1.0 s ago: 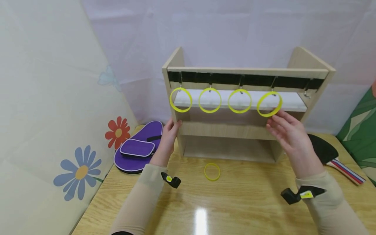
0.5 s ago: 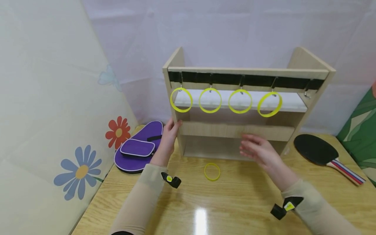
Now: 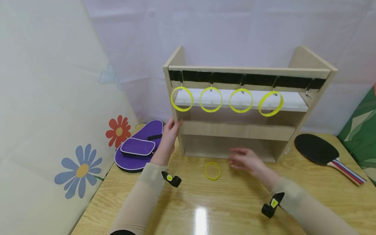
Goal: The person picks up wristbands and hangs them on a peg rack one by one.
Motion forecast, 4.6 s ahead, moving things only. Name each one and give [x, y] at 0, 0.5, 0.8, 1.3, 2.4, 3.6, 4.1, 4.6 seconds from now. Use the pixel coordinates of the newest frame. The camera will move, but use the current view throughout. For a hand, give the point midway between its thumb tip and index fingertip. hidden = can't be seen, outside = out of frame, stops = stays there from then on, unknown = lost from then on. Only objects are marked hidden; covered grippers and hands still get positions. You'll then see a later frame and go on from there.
yellow silicone wristband: [213, 171] [213, 171] [213, 171] [212, 171] [232, 161] [296, 110] [306, 105] [303, 106]
right hand: [218, 152] [211, 162] [207, 165] [205, 167] [226, 155] [295, 112] [305, 106] [298, 108]

